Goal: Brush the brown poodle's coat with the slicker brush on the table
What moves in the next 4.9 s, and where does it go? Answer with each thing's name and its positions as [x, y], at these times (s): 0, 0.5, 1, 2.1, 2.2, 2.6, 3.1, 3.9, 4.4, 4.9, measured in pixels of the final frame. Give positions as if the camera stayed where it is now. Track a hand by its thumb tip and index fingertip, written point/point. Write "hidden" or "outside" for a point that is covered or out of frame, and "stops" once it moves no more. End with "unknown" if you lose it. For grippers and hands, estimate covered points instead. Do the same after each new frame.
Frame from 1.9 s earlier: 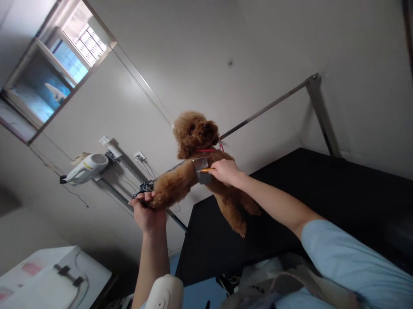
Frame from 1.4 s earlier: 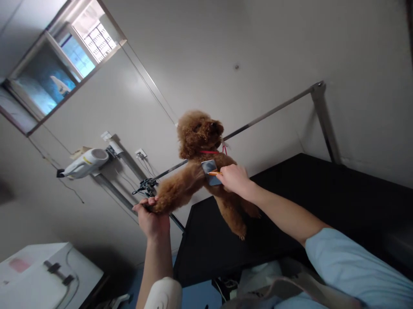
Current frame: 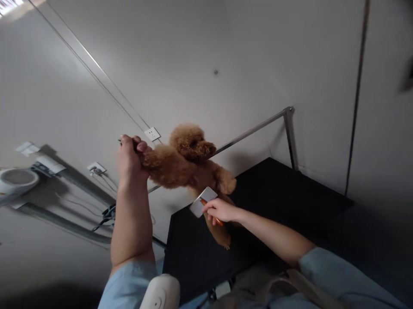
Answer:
slicker brush with orange handle: [205, 203] [187, 176] [193, 202] [178, 160] [182, 177] [172, 181] [172, 167] [204, 178] [228, 209] hidden
brown poodle: [197, 174] [162, 145] [155, 142] [169, 135] [168, 137] [157, 139] [155, 139] [161, 131] [179, 157] [192, 220]
left hand: [117, 130]/[135, 138] [96, 114]/[115, 127] [101, 113]/[117, 125] [139, 116]/[151, 134] [139, 115]/[150, 134] [136, 116]/[146, 136] [133, 115]/[145, 132] [120, 114]/[135, 130] [129, 175]/[139, 190] outside
right hand: [206, 203]/[198, 206] [192, 191]/[186, 195] [192, 201]/[185, 204] [181, 185]/[172, 186] [184, 189]/[175, 193] [175, 181]/[165, 185] [174, 187]/[167, 187] [207, 191]/[201, 194] [224, 214]/[219, 215] [215, 231]/[214, 225]

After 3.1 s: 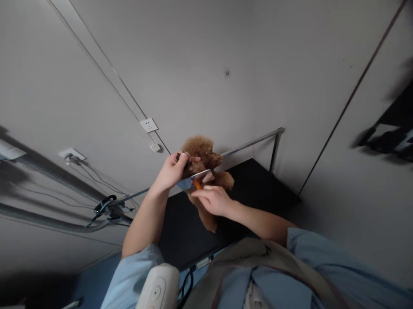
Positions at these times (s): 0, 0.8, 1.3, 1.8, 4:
slicker brush with orange handle: [197, 183] [213, 187] [226, 209] hidden hidden
brown poodle: [204, 173] [204, 162] [207, 177] [204, 221] [220, 256]
left hand: [189, 152]/[189, 161] [172, 146]/[178, 157] [181, 201]/[179, 208] [202, 289]/[199, 285] [234, 247]/[227, 244]
right hand: [201, 202]/[193, 201] [217, 199]/[211, 200] [223, 213]/[219, 213] [214, 225]/[212, 220] unknown

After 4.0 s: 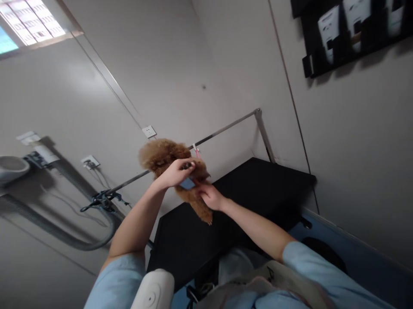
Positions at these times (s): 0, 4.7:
brown poodle: [182, 174] [179, 197]
left hand: [194, 161]/[190, 167] [163, 201]/[163, 197]

